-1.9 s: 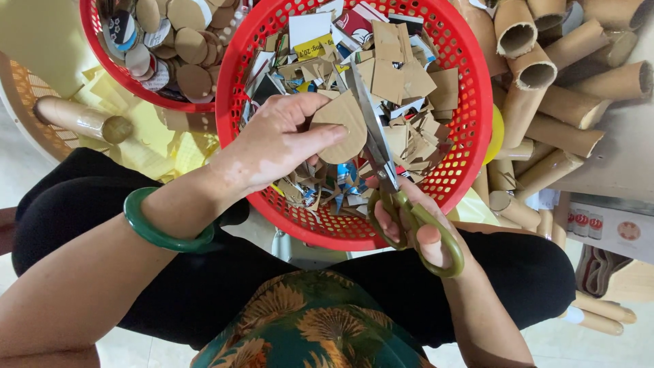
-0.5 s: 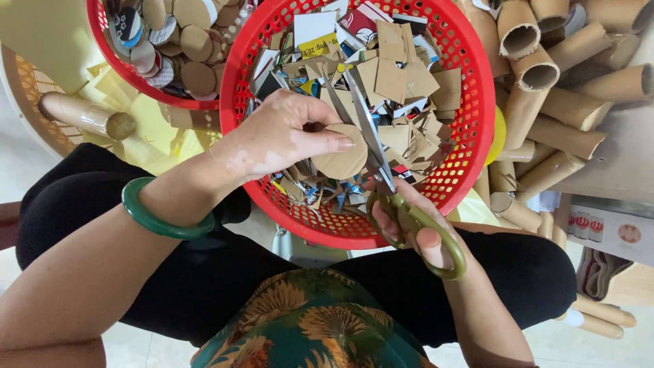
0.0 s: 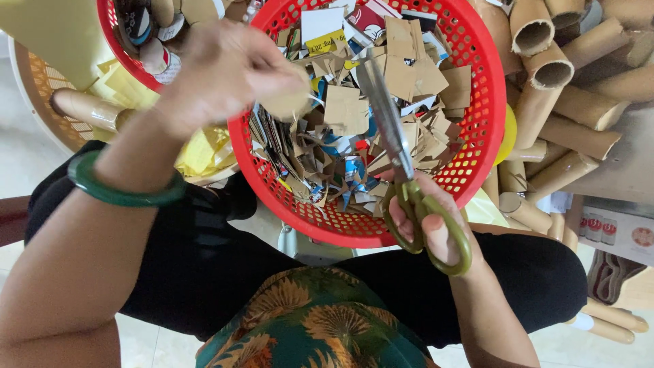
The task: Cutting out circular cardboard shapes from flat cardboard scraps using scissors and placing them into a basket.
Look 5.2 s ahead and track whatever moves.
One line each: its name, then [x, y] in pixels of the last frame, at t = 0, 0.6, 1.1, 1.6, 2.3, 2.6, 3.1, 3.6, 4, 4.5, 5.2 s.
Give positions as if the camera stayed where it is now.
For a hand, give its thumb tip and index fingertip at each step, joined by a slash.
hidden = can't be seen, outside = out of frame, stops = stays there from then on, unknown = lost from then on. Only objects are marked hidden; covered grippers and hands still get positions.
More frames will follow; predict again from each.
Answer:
olive-handled scissors: [405, 179] [418, 168] [422, 165] [401, 170] [409, 173] [404, 170] [405, 170] [401, 173] stops
brown cardboard cutout: [345, 108] [350, 113] [342, 82] [360, 112] [364, 126] [353, 112] [348, 110] [349, 113] [356, 126] [353, 133] [353, 127]
left hand: [301, 96]/[296, 93] [331, 117]/[354, 92] [336, 73]/[338, 62] [362, 116]/[355, 91] [368, 129]/[362, 99] [351, 110]/[338, 74] [344, 107]/[354, 70] [347, 105]/[331, 76] [356, 118]/[341, 99] [357, 117]/[341, 111] [361, 137]/[363, 128]
right hand: [435, 225]/[385, 176] [447, 209]/[396, 164] [444, 209]/[399, 154] [429, 226]/[386, 155] [457, 232]/[384, 167] [445, 228]/[381, 172] [455, 230]/[380, 157] [435, 230]/[379, 172] [454, 230]/[379, 169] [448, 229]/[376, 165] [444, 219]/[374, 165]

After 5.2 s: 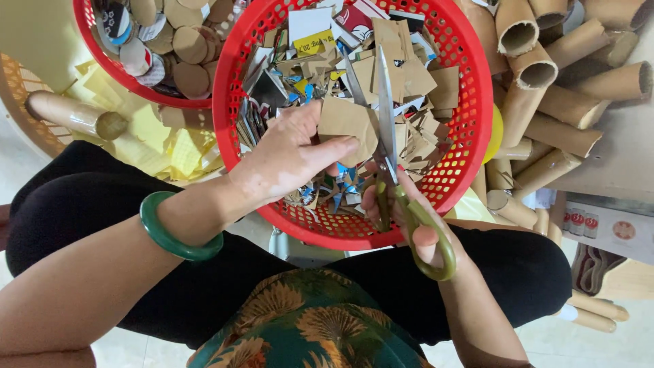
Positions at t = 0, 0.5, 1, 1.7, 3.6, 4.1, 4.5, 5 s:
olive-handled scissors: [391, 178] [391, 179] [391, 179] [389, 182] [420, 166] [416, 165] [421, 165] [395, 169]
brown cardboard cutout: [346, 132] [345, 135] [341, 127] [338, 141] hidden hidden [189, 28] [189, 28]
left hand: [354, 142]/[355, 133] [350, 148]/[359, 138] [343, 136]/[352, 130] [336, 142]/[353, 123] unknown
right hand: [436, 225]/[367, 169] [431, 235]/[374, 168] [443, 235]/[366, 174] [433, 246]/[372, 179] [445, 210]/[398, 169] [438, 207]/[395, 165] [442, 209]/[399, 165] [422, 226]/[384, 152]

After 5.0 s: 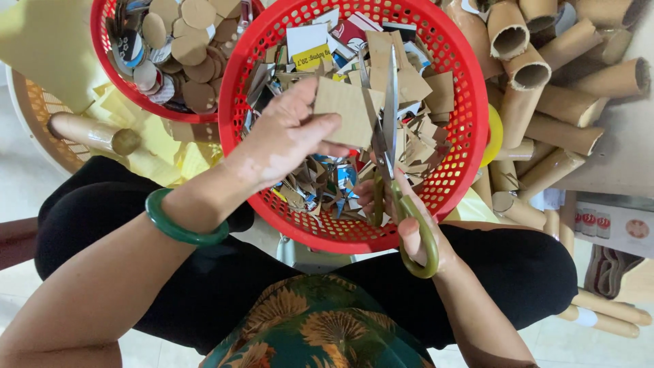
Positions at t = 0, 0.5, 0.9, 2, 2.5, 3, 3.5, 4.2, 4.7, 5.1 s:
pale tan cardboard cutout: [345, 112] [344, 115] [349, 129] [332, 137] [338, 110] [336, 130] [340, 137] [343, 130] [340, 140] [326, 128]
left hand: [334, 116]/[348, 95] [335, 115]/[348, 97] [339, 127]/[353, 114] [335, 118]/[322, 106] [326, 105]/[322, 97] [341, 140]/[348, 129] [339, 139]/[346, 126] [335, 133]/[339, 117] [337, 138]/[336, 119] [322, 115]/[322, 113]
right hand: [414, 226]/[380, 157] [417, 225]/[371, 174] [436, 228]/[366, 171] [423, 225]/[357, 175] [411, 219]/[360, 178] [425, 223]/[360, 179] [432, 226]/[361, 174] [435, 218]/[365, 179] [427, 220]/[364, 175] [419, 223]/[363, 184]

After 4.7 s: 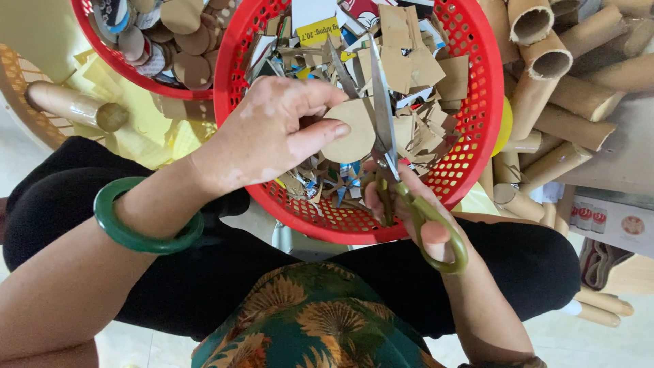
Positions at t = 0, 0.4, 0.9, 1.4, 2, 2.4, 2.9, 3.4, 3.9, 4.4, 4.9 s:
olive-handled scissors: [393, 173] [389, 172] [389, 173] [382, 176] [419, 161] [429, 159] [443, 161] [447, 165] [436, 163] [430, 163] [415, 167]
pale tan cardboard cutout: [347, 131] [333, 117] [343, 134] [338, 141] hidden hidden hidden hidden hidden hidden hidden
bunch of cardboard scraps: hidden hidden hidden hidden hidden hidden [390, 134] [375, 79] [351, 34] stops
left hand: [344, 128]/[344, 107] [330, 103]/[329, 100] [342, 130]/[343, 124] [337, 133]/[330, 139] [204, 4]/[204, 13] [333, 138]/[347, 133] [382, 157]/[367, 116] [368, 100]/[351, 74] [343, 108]/[364, 76] [346, 55]/[362, 40] [345, 101]/[364, 73]
right hand: [441, 223]/[370, 169] [431, 225]/[367, 177] [443, 228]/[365, 176] [427, 233]/[362, 173] [463, 200]/[391, 163] [464, 204]/[405, 159] [473, 207]/[417, 159] [469, 211]/[420, 164] [450, 199]/[412, 165] [439, 199]/[409, 168] [449, 210]/[393, 153]

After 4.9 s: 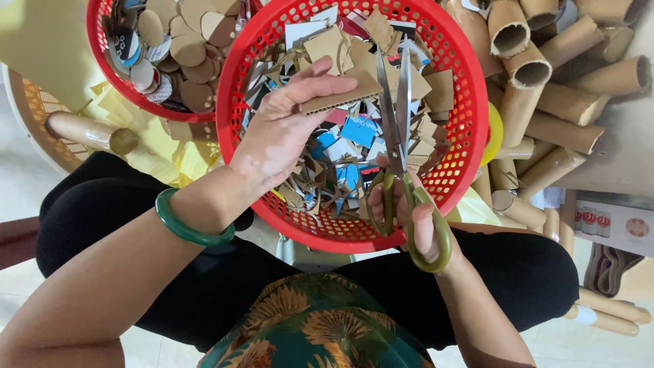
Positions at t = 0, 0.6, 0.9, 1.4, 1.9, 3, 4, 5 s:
olive-handled scissors: [400, 171] [394, 169] [384, 171] [384, 170] [391, 170] [386, 180] [382, 173] [382, 172]
green-backed brown cardboard cutout: [341, 92] [337, 101] [343, 112] [344, 120] [345, 132] [325, 146] [320, 129] [337, 130]
left hand: [331, 114]/[346, 87] [337, 113]/[325, 71] [343, 121]/[350, 103] [341, 129]/[349, 115] [345, 139]/[354, 127] [326, 153]/[324, 134] [322, 118]/[318, 102] [345, 138]/[353, 124]
right hand: [430, 208]/[381, 160] [422, 215]/[378, 156] [407, 228]/[372, 158] [402, 231]/[375, 156] [428, 227]/[370, 165] [429, 230]/[369, 184] [433, 231]/[361, 167] [423, 222]/[360, 166]

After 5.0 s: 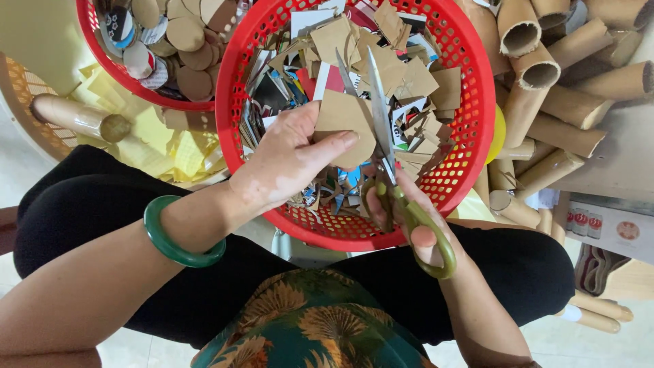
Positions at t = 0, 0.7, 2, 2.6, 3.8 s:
green-backed brown cardboard cutout: [344, 130] [337, 131] [337, 135] [336, 151] [297, 111]
left hand: [352, 139]/[360, 124] [345, 140]/[339, 130] [348, 138]/[354, 137] [352, 158]/[349, 153] [294, 100]/[296, 99]
right hand: [432, 232]/[365, 168] [434, 231]/[371, 182] [421, 218]/[370, 184] [430, 245]/[362, 179] [440, 226]/[376, 181]

